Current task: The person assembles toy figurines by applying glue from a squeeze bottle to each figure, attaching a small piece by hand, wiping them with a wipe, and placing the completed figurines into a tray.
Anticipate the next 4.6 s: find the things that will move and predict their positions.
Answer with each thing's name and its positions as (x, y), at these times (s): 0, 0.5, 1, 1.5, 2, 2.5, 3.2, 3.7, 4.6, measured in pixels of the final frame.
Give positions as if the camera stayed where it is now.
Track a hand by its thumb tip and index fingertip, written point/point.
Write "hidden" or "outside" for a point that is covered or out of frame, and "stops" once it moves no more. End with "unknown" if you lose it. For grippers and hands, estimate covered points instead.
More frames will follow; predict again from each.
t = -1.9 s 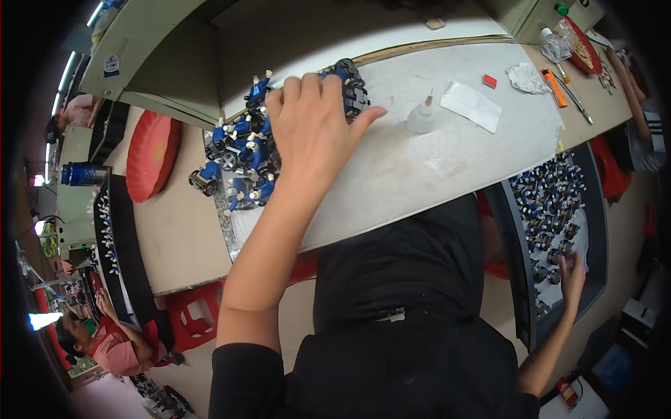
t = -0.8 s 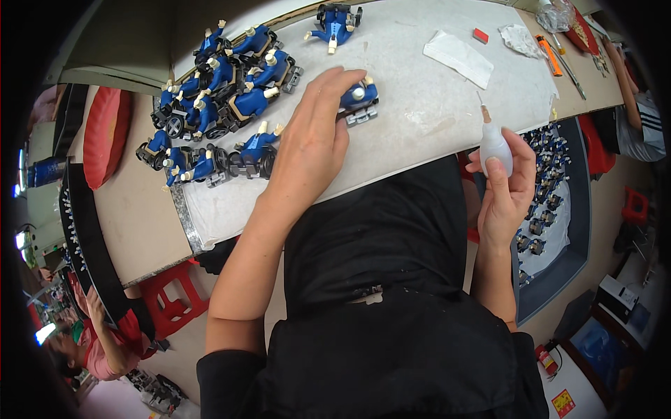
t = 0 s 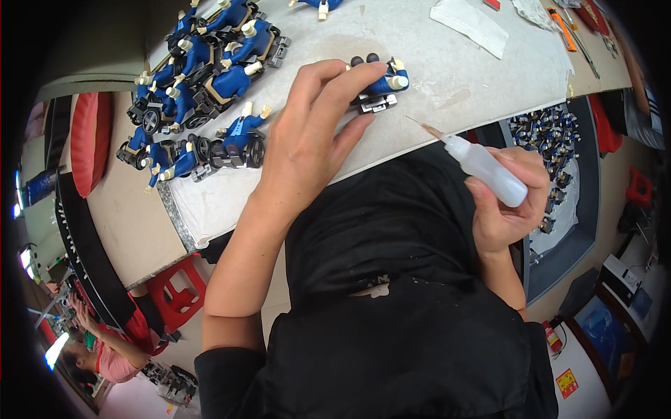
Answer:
translucent glue squeeze bottle: (485, 171) (462, 167) (457, 167) (458, 166) (464, 172) (454, 170) (454, 171) (455, 171) (473, 170)
left hand: (364, 120)/(370, 68) (368, 127)/(383, 71) (366, 126)/(386, 73) unknown
right hand: (457, 180)/(503, 159) (433, 176)/(475, 153) (426, 175)/(470, 151) (426, 175)/(470, 151) (432, 182)/(479, 158) (422, 180)/(467, 156) (423, 182)/(467, 158) (427, 179)/(469, 157) (440, 180)/(489, 157)

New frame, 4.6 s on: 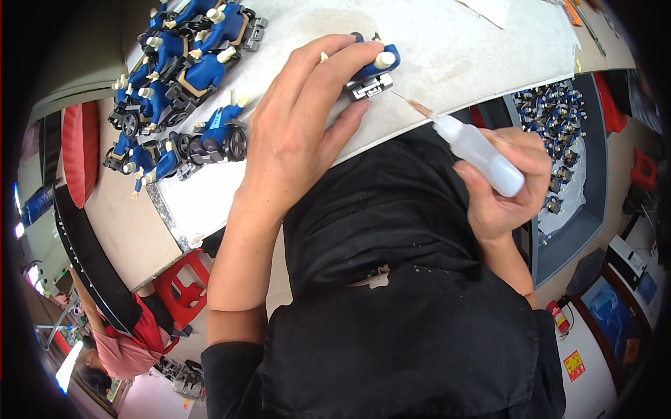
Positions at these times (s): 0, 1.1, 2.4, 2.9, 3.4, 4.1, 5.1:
translucent glue squeeze bottle: (479, 155) (425, 6) stops
blue wheelchair figurine: (372, 67) (362, 56) (359, 58) (356, 59) (352, 61) (386, 112) (411, 259)
small tan plastic piece: hidden outside (364, 82) (361, 81) (354, 81) (397, 128) (412, 263)
left hand: (356, 101)/(366, 50) (352, 92)/(358, 45) (354, 85)/(361, 32) (355, 85)/(360, 31) (367, 80)/(364, 31) (375, 146)/(349, 20) (395, 281)/(419, 225)

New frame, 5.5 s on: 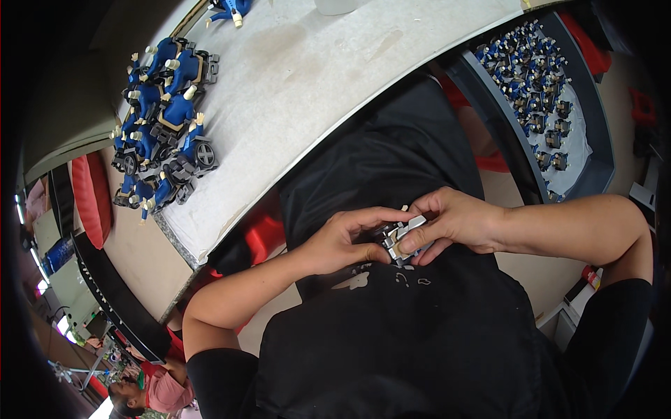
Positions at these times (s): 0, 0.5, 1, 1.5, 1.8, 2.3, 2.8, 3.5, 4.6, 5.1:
blue wheelchair figurine: (402, 238) (406, 240) (398, 232) (388, 185) (393, 162) (403, 184) (564, 166) hidden hidden hidden
blue wheelchair figurine: (231, 8) (231, 8) (231, 8) (231, 8) (231, 8) (231, 8) (231, 8) (231, 8) (231, 8) outside
small tan plastic piece: (406, 239) (408, 240) (403, 232) (394, 203) (396, 183) (437, 199) hidden hidden hidden hidden
left hand: (383, 264)/(408, 216) (388, 264)/(411, 217) (377, 250)/(407, 213) (381, 215)/(388, 157) (380, 208)/(378, 124) (421, 222)/(440, 148) (205, 55)/outside unknown
right hand: (400, 247)/(400, 240) (402, 247)/(401, 240) (396, 233)/(391, 235) (404, 203)/(407, 161) (402, 194)/(406, 151) (439, 209)/(449, 174) (563, 168)/(573, 167) unknown

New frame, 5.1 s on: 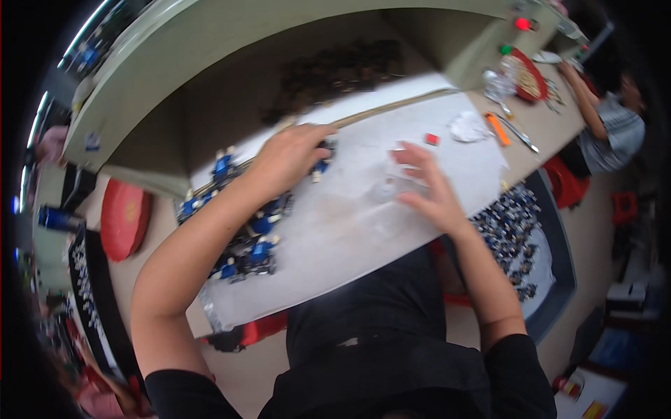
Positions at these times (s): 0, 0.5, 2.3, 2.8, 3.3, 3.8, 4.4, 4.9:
translucent glue squeeze bottle: (384, 191) (357, 222) (388, 271) stops
blue wheelchair figurine: (322, 157) (320, 230) hidden (338, 235) (338, 234) hidden hidden hidden
left hand: (326, 153)/(332, 132) (330, 203)/(332, 205) unknown
right hand: (398, 197)/(405, 145) (348, 230)/(347, 206) (372, 284)/(397, 263) (370, 288)/(394, 266) unknown

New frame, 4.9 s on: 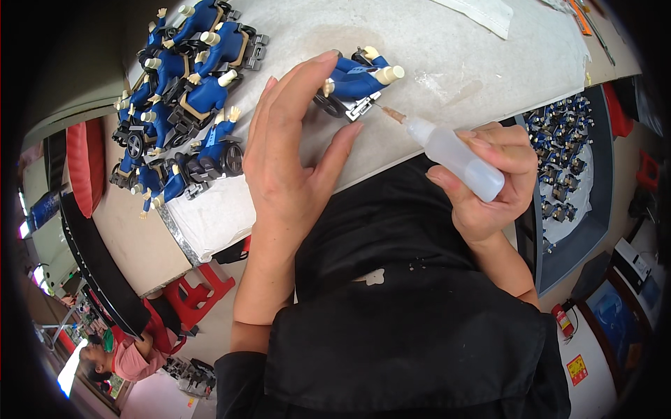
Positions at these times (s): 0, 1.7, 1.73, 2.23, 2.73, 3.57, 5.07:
translucent glue squeeze bottle: (456, 158) (451, 168) (451, 169) (451, 167) (452, 166) (454, 162) outside
right hand: (415, 178)/(472, 147) (412, 186)/(468, 156) (412, 187)/(469, 156) (411, 186)/(468, 154) (411, 185)/(469, 153) (413, 180)/(469, 148) outside

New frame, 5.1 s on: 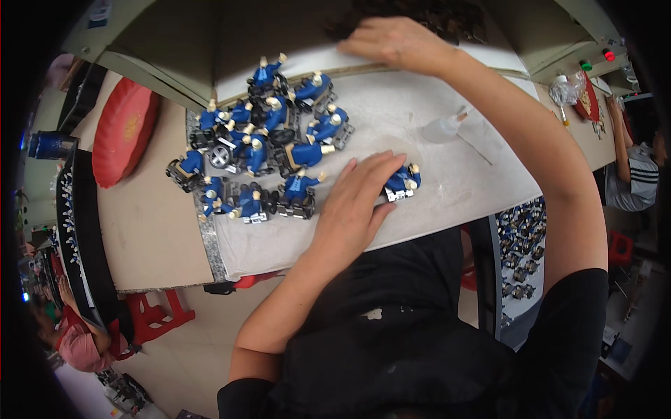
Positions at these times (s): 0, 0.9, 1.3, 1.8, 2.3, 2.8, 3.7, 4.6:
blue wheelchair figurine: (399, 182) (398, 180) (397, 178) (399, 180) (398, 179) (392, 180) (417, 300) (407, 313)
small tan plastic piece: hidden (401, 200) (399, 197) (401, 196) (395, 196) (405, 241) (415, 298) (407, 317)
left hand: (391, 205)/(397, 158) (390, 195)/(407, 161) (390, 194)/(405, 161) (392, 194)/(408, 162) (395, 190)/(403, 164) (389, 188)/(399, 163) (404, 300)/(416, 277) (396, 326)/(411, 300)
right hand: (371, 52)/(346, 45) (422, 200)/(416, 195) (416, 200)/(410, 195) (418, 197)/(413, 194) (414, 196)/(409, 193) (414, 195)/(411, 191) (428, 298)/(419, 301) (409, 319)/(407, 314)

